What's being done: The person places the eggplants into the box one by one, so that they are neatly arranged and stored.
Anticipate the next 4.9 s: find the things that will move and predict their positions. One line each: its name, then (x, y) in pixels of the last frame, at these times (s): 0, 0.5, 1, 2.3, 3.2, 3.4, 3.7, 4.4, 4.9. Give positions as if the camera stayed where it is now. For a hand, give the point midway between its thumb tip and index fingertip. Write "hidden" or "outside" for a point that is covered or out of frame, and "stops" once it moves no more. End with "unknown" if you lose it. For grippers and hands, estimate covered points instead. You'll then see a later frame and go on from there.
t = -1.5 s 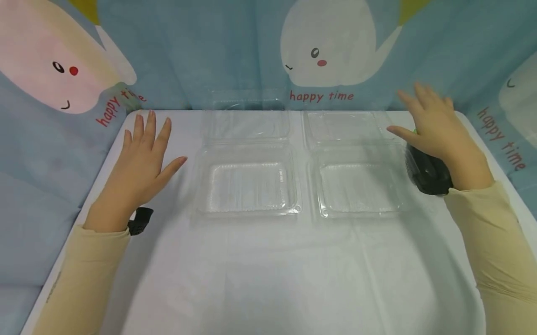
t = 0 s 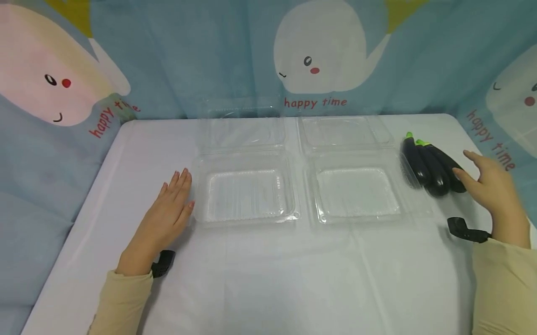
dark purple eggplant with green stem: (446, 167) (446, 167) (445, 165) (451, 162) (456, 141) (455, 140) (445, 136) (418, 137) (402, 142)
right hand: (462, 157) (457, 162) (461, 164) (470, 168) (482, 149) (485, 146) (476, 142) (444, 143) (429, 146)

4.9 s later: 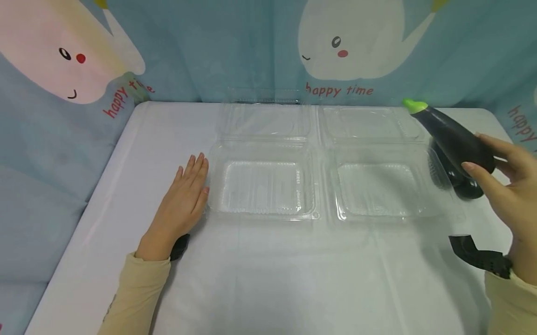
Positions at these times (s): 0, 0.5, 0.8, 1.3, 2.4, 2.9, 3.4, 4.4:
dark purple eggplant with green stem: (452, 138) (419, 140) (402, 137) (360, 151) (302, 178) (289, 183) (277, 188) (267, 194)
right hand: (474, 144) (439, 151) (422, 148) (385, 162) (321, 184) (305, 188) (292, 192) (278, 196)

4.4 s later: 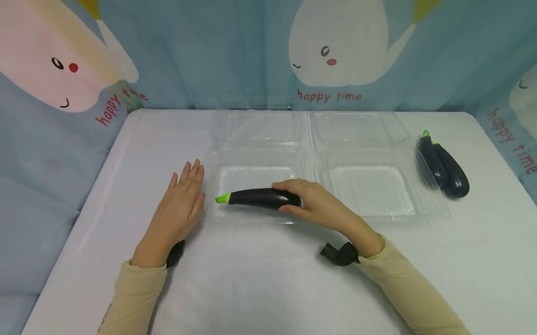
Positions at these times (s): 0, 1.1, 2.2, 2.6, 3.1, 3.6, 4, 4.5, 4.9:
right hand: (271, 199) (268, 205) (286, 196) (301, 185) (325, 180) (346, 173) (355, 169) (371, 162) (389, 153)

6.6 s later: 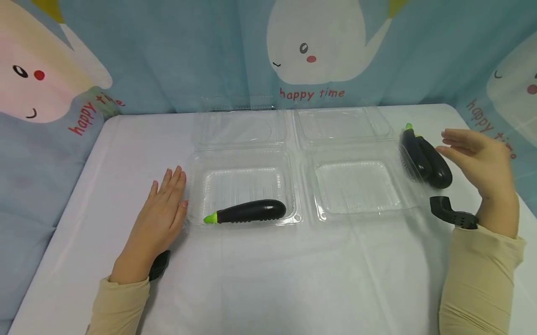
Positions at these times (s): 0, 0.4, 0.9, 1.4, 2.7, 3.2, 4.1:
right hand: (442, 137) (452, 138) (456, 143) (452, 149) (441, 160) (441, 163) (446, 163)

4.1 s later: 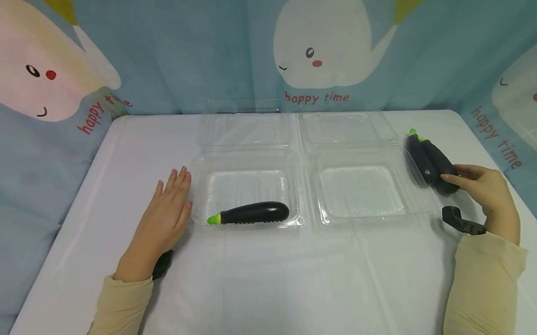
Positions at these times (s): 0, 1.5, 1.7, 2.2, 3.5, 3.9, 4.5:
dark purple eggplant with green stem: (439, 164) (453, 155) (457, 154) (462, 148) (434, 135) (428, 132) (424, 130)
right hand: (450, 169) (466, 162) (470, 161) (476, 158) (447, 146) (441, 144) (439, 141)

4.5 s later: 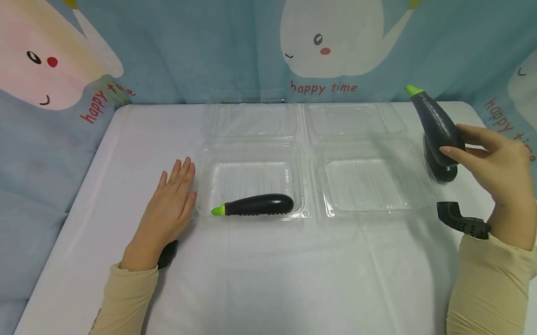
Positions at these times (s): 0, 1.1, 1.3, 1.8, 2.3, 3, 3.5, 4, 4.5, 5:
dark purple eggplant with green stem: (437, 124) (429, 121) (430, 122) (429, 120) (426, 118) (415, 119) (404, 121) (389, 126) (363, 132) (340, 136)
right hand: (451, 135) (445, 134) (446, 132) (445, 133) (443, 132) (431, 136) (422, 140) (406, 145) (380, 151) (357, 154)

